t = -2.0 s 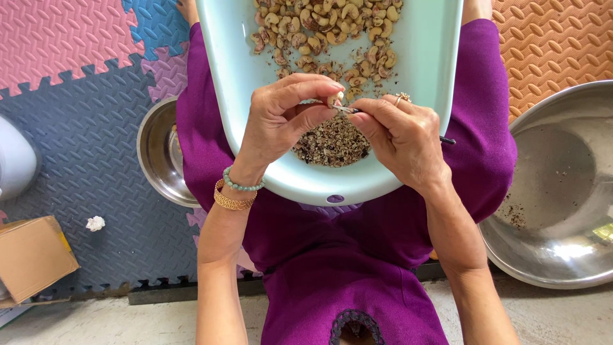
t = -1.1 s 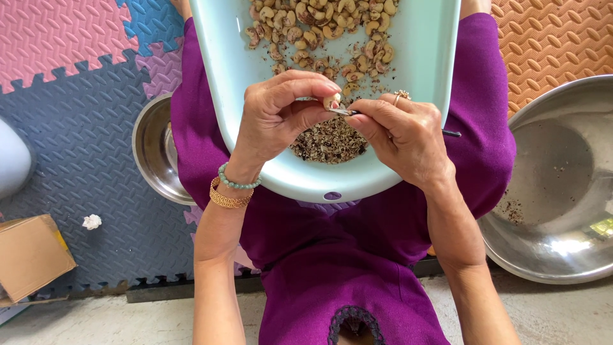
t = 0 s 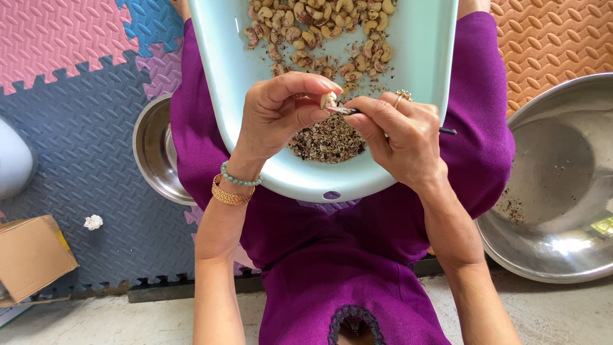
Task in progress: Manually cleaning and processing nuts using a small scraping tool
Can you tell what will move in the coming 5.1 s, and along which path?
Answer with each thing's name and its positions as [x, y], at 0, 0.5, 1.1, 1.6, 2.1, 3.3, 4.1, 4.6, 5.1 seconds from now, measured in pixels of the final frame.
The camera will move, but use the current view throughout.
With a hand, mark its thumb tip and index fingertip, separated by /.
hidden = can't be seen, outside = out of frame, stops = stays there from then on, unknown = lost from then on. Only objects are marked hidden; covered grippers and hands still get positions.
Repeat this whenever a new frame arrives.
small black-handled scraping knife: [353, 112] [358, 105] [405, 94] [395, 83] [389, 82] [374, 68] [349, 90] [343, 97] [339, 95]
cashew nut: [329, 100] [327, 99] [102, 110] hidden hidden hidden hidden hidden hidden
left hand: [326, 113]/[326, 89] [329, 112]/[325, 88] [120, 113]/[96, 111] [184, 81]/[179, 73] [335, 38]/[336, 40] [336, 65]/[332, 63] [330, 96]/[325, 74] [324, 98]/[315, 74] [318, 98]/[310, 77]
right hand: [354, 114]/[349, 106] [363, 110]/[358, 92] [398, 98]/[391, 88] [392, 86]/[386, 80] [382, 85]/[381, 79] [363, 78]/[372, 66] [354, 94]/[346, 82] [345, 98]/[339, 90] [342, 97]/[335, 88]

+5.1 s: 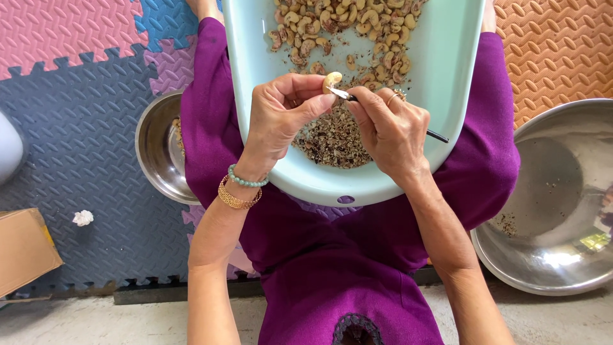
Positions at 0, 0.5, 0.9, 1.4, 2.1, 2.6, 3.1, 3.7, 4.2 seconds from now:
small black-handled scraping knife: [352, 98] [359, 78] [355, 97] [354, 98] [364, 90] [358, 93] [353, 100] [349, 98] [369, 94]
cashew nut: [330, 81] [338, 86] [334, 77] [334, 79] [334, 82] [333, 80] [335, 80] [332, 83] [348, 91]
left hand: [333, 99]/[325, 80] [339, 102]/[331, 84] [333, 95]/[329, 73] [332, 95]/[327, 72] [324, 99]/[326, 75] [319, 92]/[328, 69] [320, 91]/[329, 69] [318, 94]/[328, 73] [336, 104]/[343, 80]
right hand: [356, 99]/[349, 91] [361, 85]/[357, 78] [357, 101]/[351, 93] [355, 100]/[352, 94] [360, 92]/[361, 85] [353, 98]/[354, 90] [349, 102]/[349, 94] [347, 99]/[349, 92] [349, 93]/[355, 80]

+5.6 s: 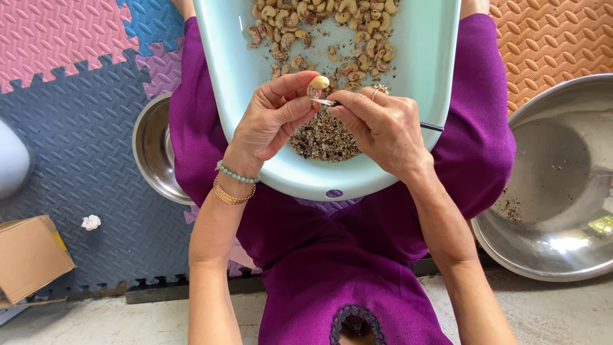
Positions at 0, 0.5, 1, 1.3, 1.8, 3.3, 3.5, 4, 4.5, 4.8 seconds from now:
small black-handled scraping knife: [336, 104] [334, 97] [334, 104] [333, 101] [331, 100] [332, 89] [336, 88] [341, 89] [349, 90] [348, 90]
right hand: [338, 105]/[331, 97] [337, 99]/[332, 90] [337, 104]/[330, 100] [335, 104]/[331, 96] [336, 100]/[329, 93] [331, 88]/[332, 76] [332, 84]/[331, 76] [319, 93]/[329, 70] [329, 90]/[326, 77] [323, 87]/[323, 82]

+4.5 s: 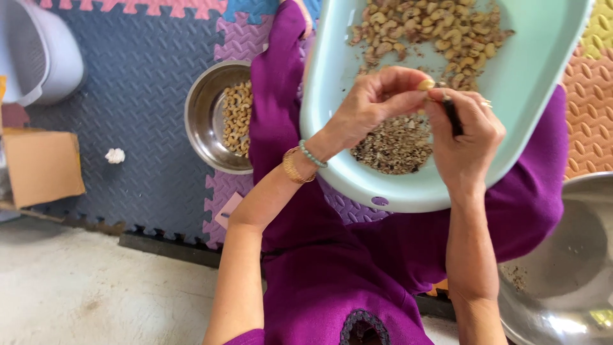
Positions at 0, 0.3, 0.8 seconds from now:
cashew nut: [426, 85] [420, 90] [421, 98]
left hand: [416, 103]/[426, 80] [415, 97]/[421, 80] [411, 102]/[416, 88]

